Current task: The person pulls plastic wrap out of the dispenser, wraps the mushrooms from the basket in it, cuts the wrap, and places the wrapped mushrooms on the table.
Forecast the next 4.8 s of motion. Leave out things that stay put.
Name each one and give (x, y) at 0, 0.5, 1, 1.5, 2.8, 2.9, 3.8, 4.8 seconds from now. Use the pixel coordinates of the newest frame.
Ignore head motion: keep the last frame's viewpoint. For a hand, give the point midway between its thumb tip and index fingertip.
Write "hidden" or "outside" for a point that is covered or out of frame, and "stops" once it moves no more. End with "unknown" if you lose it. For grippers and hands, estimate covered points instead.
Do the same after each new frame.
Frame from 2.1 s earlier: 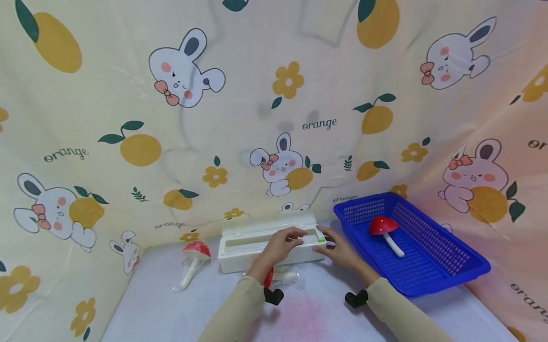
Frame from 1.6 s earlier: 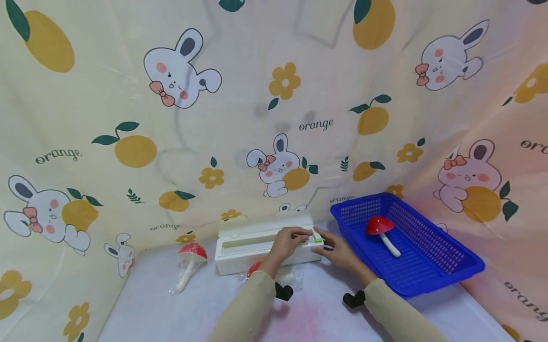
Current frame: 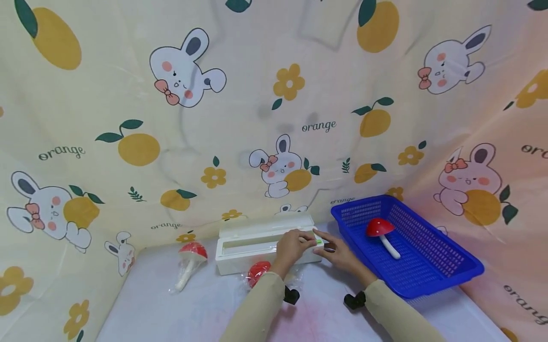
green slide cutter: (319, 241) (315, 242) (309, 243) (300, 244) (229, 254) (226, 255) hidden (221, 254)
left hand: (321, 242) (317, 243) (310, 244) (303, 245) (231, 255) (228, 256) (237, 257) (248, 263)
right hand: (319, 240) (319, 239) (319, 240) (319, 240) (320, 239) (319, 239) (319, 240) (315, 257)

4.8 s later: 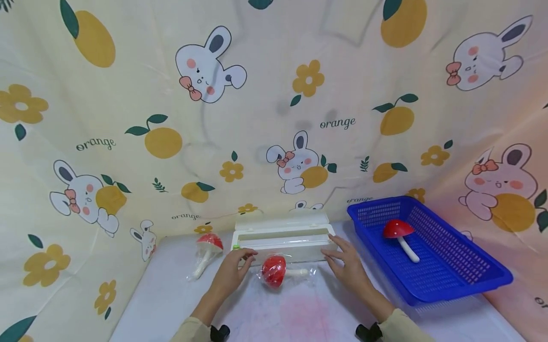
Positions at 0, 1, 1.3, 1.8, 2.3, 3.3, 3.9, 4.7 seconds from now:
left hand: (262, 256) (271, 266) (269, 264) stops
right hand: (329, 255) (308, 270) (301, 273) (301, 276) (303, 267) (300, 271) stops

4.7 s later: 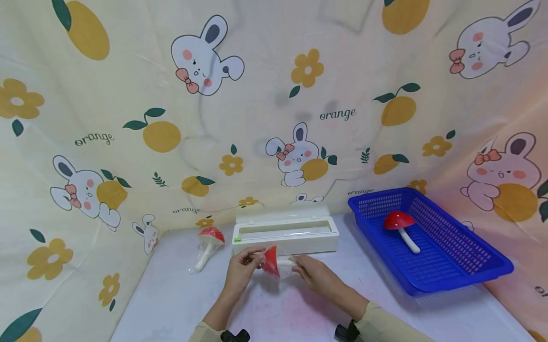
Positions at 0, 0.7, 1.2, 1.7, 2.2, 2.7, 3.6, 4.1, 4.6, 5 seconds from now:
red-capped toy mushroom: (276, 262) (279, 259) (275, 266) (274, 265) (274, 260) (258, 259) (213, 256) (193, 262) (179, 267) (178, 264)
left hand: (270, 253) (270, 252) (268, 254) (266, 249) (272, 256) (254, 253) (209, 250) (189, 251) (181, 254) (181, 252)
right hand: (297, 265) (298, 262) (294, 270) (292, 272) (289, 269) (293, 263) (322, 230) stops

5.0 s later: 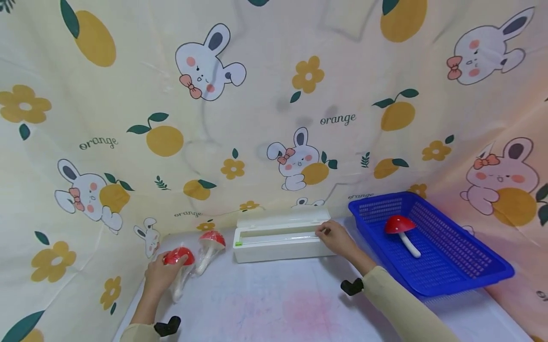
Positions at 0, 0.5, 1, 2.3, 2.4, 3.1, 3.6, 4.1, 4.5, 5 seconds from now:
clear plastic wrap sheet: (278, 237) (279, 237) (279, 236) (284, 235) (284, 234) (284, 232) (284, 228) (285, 223) (284, 220) (284, 216)
left hand: (182, 255) (183, 253) (212, 239) (251, 237) (251, 236) (252, 232) (251, 224) (250, 217) (249, 209) (247, 202)
right hand: (321, 234) (323, 230) (323, 225) (326, 221) (326, 221) (328, 219) (328, 213) (330, 206) (329, 198) (330, 190)

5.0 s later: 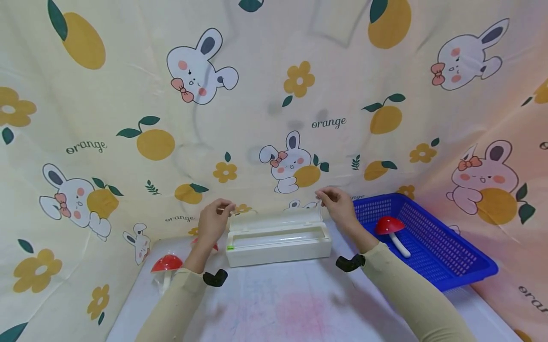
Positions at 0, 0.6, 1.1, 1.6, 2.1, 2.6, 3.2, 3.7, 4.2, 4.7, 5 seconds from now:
clear plastic wrap sheet: (277, 219) (276, 213) (276, 208) (275, 204) (276, 203) (276, 210) (278, 223) (280, 245) (284, 270) (285, 285) (285, 290)
left hand: (239, 205) (236, 194) (234, 186) (231, 178) (231, 175) (228, 191) (227, 218) (232, 249) (240, 286) (248, 316) (250, 328)
right hand: (322, 192) (322, 181) (323, 173) (324, 167) (327, 164) (329, 178) (337, 204) (339, 240) (343, 275) (343, 307) (341, 322)

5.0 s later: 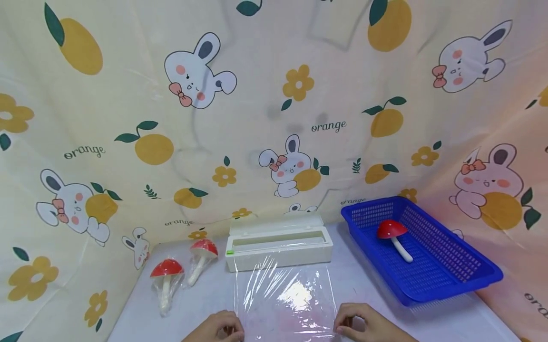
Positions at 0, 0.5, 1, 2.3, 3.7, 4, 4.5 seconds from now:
right hand: (342, 329) (341, 339) (341, 338) (376, 240) (398, 223) (401, 228) (404, 230)

